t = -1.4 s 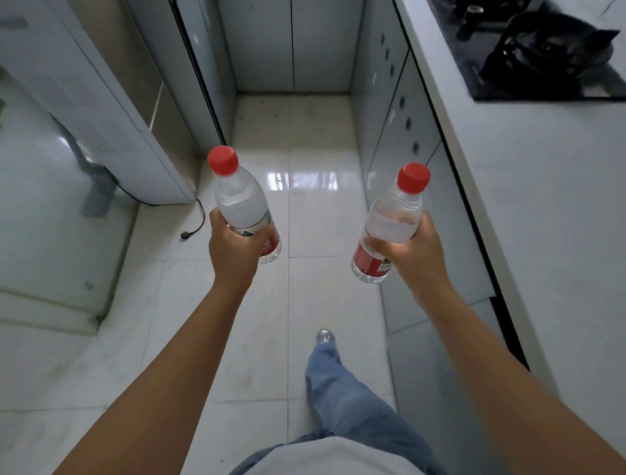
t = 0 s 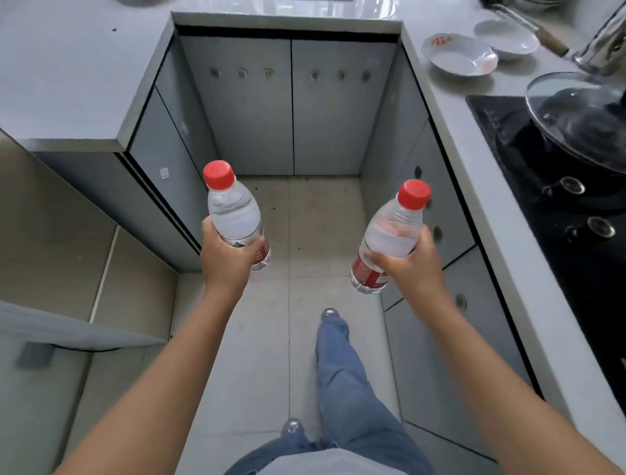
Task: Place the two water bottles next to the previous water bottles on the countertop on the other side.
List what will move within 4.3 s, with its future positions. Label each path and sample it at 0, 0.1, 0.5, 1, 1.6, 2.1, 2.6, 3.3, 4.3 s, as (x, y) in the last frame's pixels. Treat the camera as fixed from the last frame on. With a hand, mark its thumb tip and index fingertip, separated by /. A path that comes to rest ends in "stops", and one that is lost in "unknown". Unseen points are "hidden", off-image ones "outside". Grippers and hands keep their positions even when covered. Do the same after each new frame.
clear water bottle with red cap: (237, 216) (241, 188) (246, 111) (206, 53) outside outside outside outside outside
clear water bottle with red cap: (389, 237) (383, 203) (365, 109) (301, 55) outside outside outside outside outside
left hand: (264, 235)/(229, 216) (267, 206)/(235, 189) (271, 126)/(241, 113) (228, 63)/(201, 54) outside (36, 6)/outside outside outside outside
right hand: (364, 251)/(392, 225) (361, 217)/(385, 193) (349, 119)/(367, 99) (289, 66)/(302, 50) outside outside outside outside outside

